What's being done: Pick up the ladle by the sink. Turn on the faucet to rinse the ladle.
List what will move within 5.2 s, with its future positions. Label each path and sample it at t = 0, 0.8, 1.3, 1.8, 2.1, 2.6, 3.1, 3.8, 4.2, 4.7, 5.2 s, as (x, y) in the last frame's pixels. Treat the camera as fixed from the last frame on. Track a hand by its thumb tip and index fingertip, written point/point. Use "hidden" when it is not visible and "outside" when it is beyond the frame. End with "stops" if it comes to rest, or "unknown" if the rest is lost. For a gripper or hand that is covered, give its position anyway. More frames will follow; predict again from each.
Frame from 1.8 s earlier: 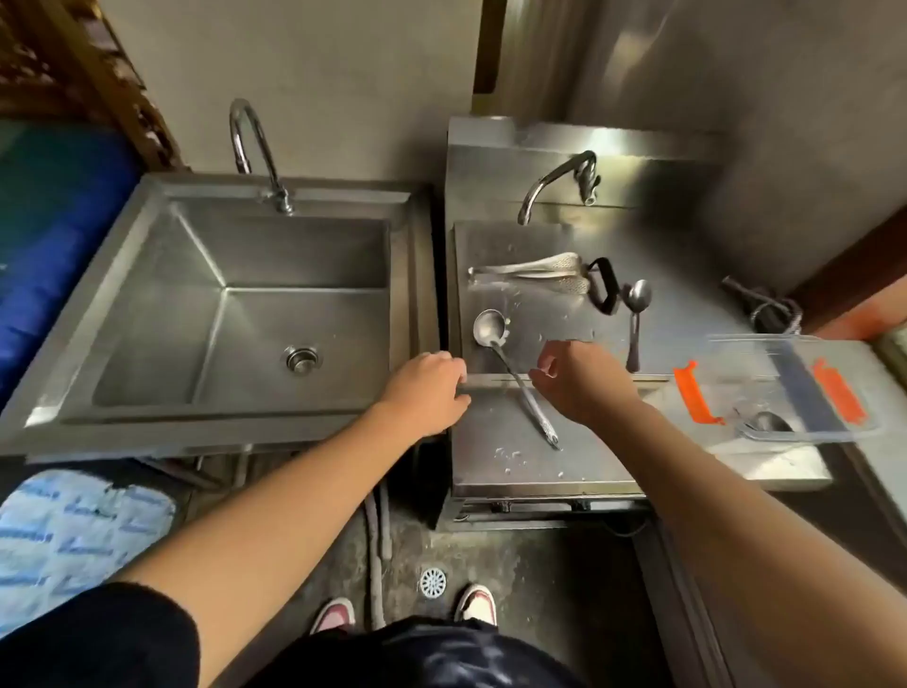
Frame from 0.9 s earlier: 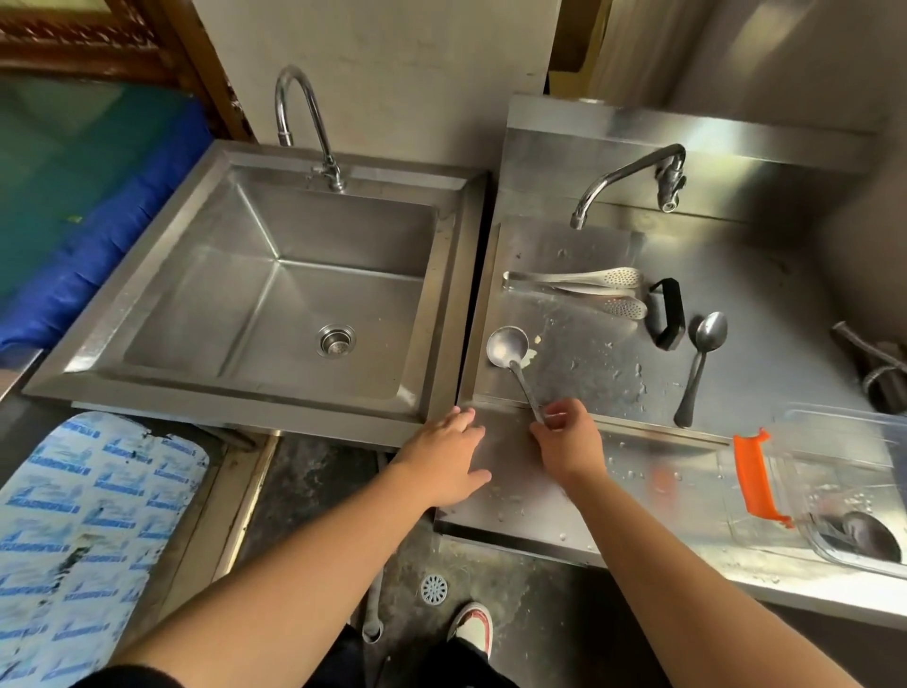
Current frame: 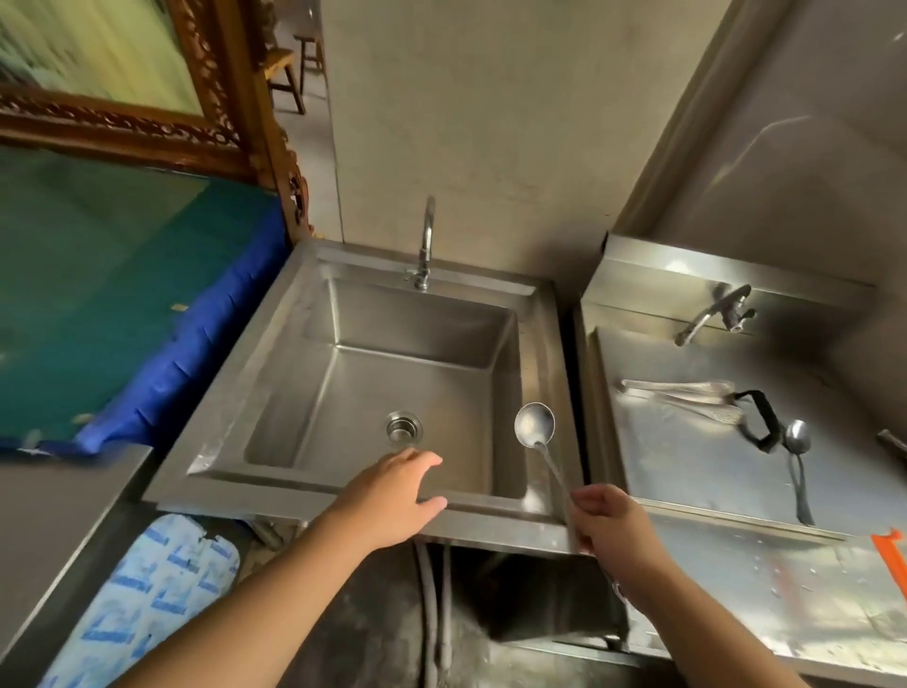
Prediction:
small steel ladle: (558, 478) (415, 366) (444, 346) (431, 342) (428, 338) (429, 330) (429, 327) (426, 332) (424, 339) (426, 338) (413, 335)
left hand: (446, 495)/(442, 453) (343, 343)/(341, 335) (408, 283)/(406, 278) (408, 281)/(413, 275) (409, 278)/(411, 276) (414, 275)/(418, 268) (414, 274)/(418, 269) (419, 315)/(415, 300) (434, 325)/(420, 310) (415, 309)/(420, 306) (429, 316)/(412, 302)
right hand: (569, 514)/(570, 504) (426, 397)/(425, 385) (448, 376)/(449, 366) (432, 370)/(435, 361) (429, 362)/(432, 353) (429, 353)/(433, 344) (429, 348)/(433, 340) (423, 347)/(429, 337) (416, 349)/(422, 336) (420, 346)/(425, 336) (406, 347)/(411, 337)

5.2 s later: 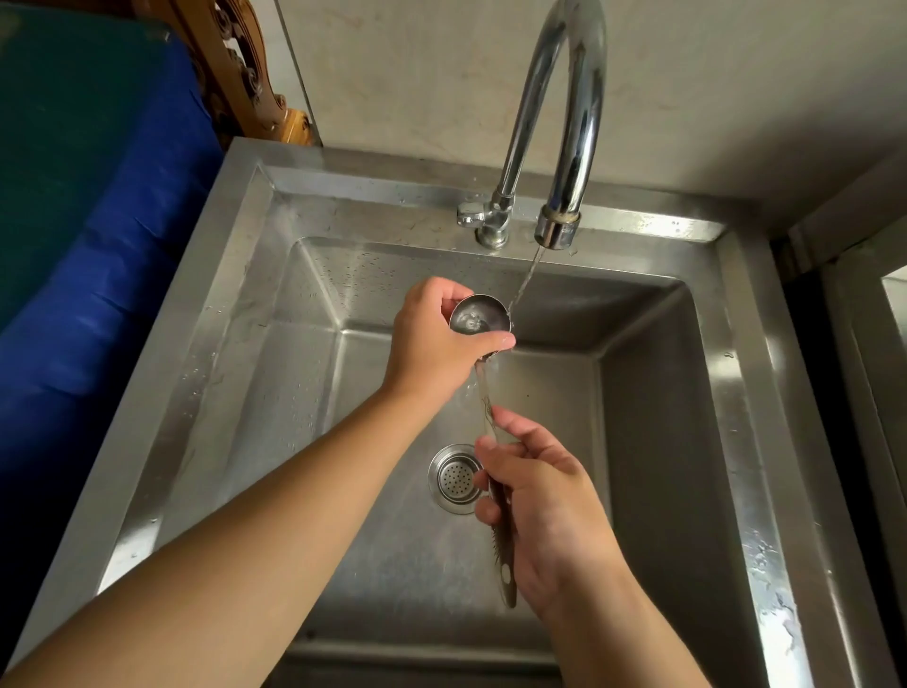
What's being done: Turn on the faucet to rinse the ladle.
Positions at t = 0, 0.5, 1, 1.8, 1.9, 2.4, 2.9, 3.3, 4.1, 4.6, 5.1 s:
small steel ladle: (488, 407) (513, 395) (520, 412) (524, 396) (521, 398) (513, 397) (515, 398) (501, 398) (522, 382) (528, 378) (517, 376)
left hand: (516, 339)/(473, 302) (492, 290)/(494, 287) (537, 357)/(506, 313) (503, 346)/(506, 293) (517, 349)/(507, 297) (506, 294)/(494, 301) (521, 344)/(506, 297) (520, 298)/(492, 303) (469, 293)/(522, 307) (556, 330)/(523, 288) (502, 269)/(532, 292)
right hand: (476, 449)/(483, 415) (499, 426)/(509, 401) (505, 439)/(506, 438) (513, 414)/(510, 415) (509, 415)/(508, 418) (498, 420)/(503, 422) (500, 419)/(501, 422) (483, 427)/(491, 432) (520, 404)/(496, 407) (526, 398)/(509, 406) (516, 403)/(499, 421)

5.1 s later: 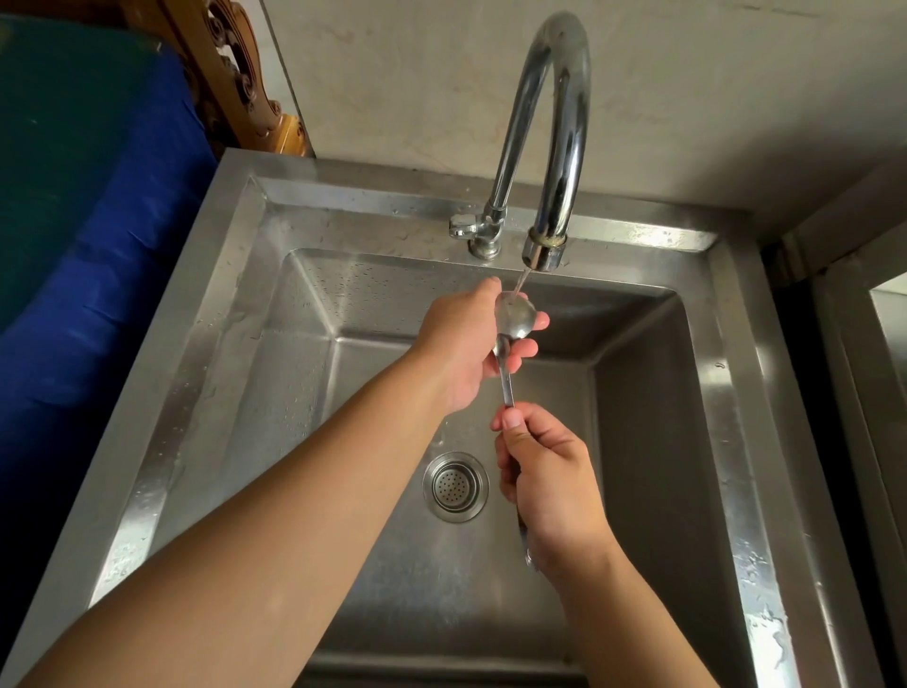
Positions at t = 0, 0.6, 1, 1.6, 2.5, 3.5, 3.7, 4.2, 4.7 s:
small steel ladle: (507, 390) (518, 397) (507, 391) (520, 393) (516, 383) (512, 413) (522, 407) (521, 392) (522, 409)
left hand: (493, 282)/(523, 305) (549, 349)/(532, 310) (518, 282)/(518, 308) (540, 328)/(536, 312) (471, 240)/(529, 288) (538, 365)/(518, 343) (533, 315)/(522, 324) (526, 342)/(525, 290) (513, 298)/(522, 315)
right hand: (507, 417)/(489, 436) (512, 427)/(499, 446) (510, 418)/(498, 441) (506, 424)/(498, 440) (517, 408)/(483, 409) (511, 432)/(488, 436) (522, 427)/(501, 429) (517, 410)/(497, 413) (520, 424)/(500, 428)

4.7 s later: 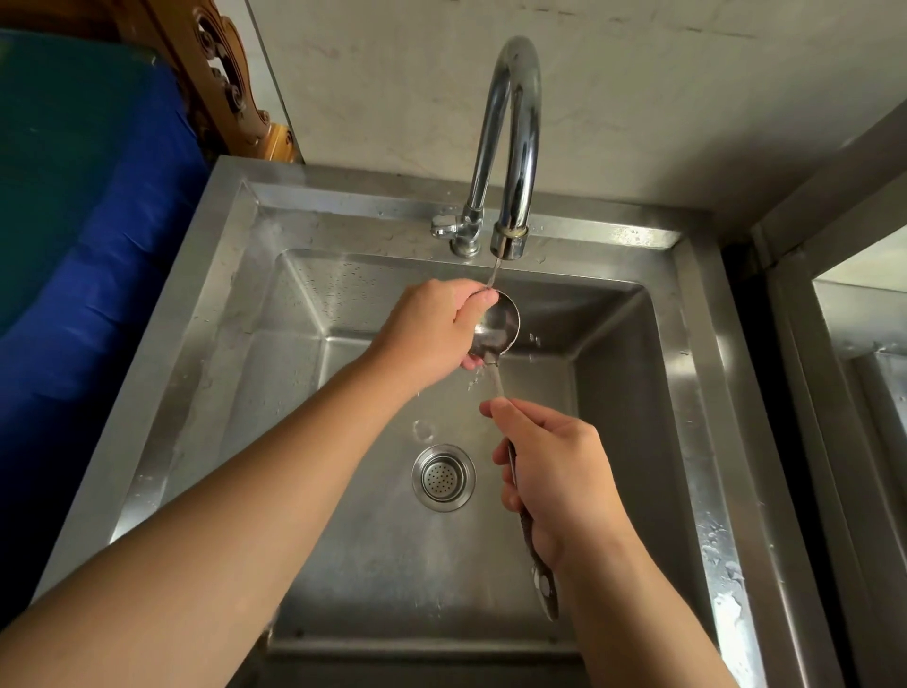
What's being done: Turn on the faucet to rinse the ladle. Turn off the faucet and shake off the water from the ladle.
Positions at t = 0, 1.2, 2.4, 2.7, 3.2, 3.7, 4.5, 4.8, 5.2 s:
small steel ladle: (499, 390) (519, 408) (392, 419) (440, 412) (475, 497) hidden hidden hidden hidden
left hand: (489, 290)/(499, 306) (448, 336)/(442, 245) (370, 452)/(379, 485) (389, 412)/(425, 437) (226, 553)/(324, 453) unknown
right hand: (496, 402)/(478, 406) (515, 416)/(504, 419) (493, 497)/(492, 460) (582, 480)/(605, 451) (767, 509)/(798, 551) unknown

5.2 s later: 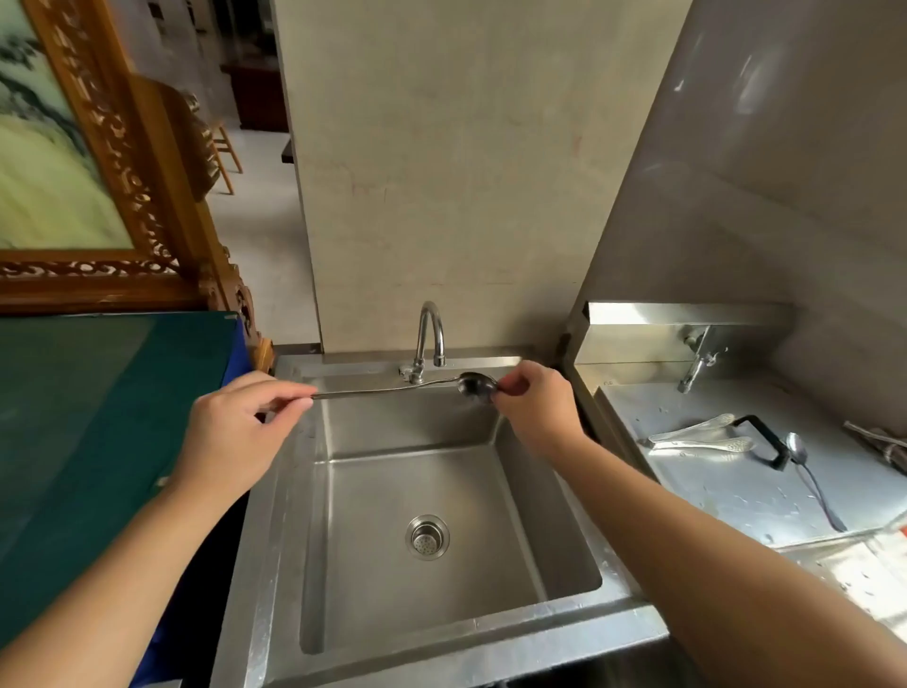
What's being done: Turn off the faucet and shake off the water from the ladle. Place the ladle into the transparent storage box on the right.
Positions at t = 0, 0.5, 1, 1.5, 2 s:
small steel ladle: (390, 389) (587, 385) outside outside outside
left hand: (304, 406)/(311, 391) (493, 383)/(491, 375) outside outside outside
right hand: (495, 393)/(500, 394) (687, 400)/(689, 395) outside outside outside

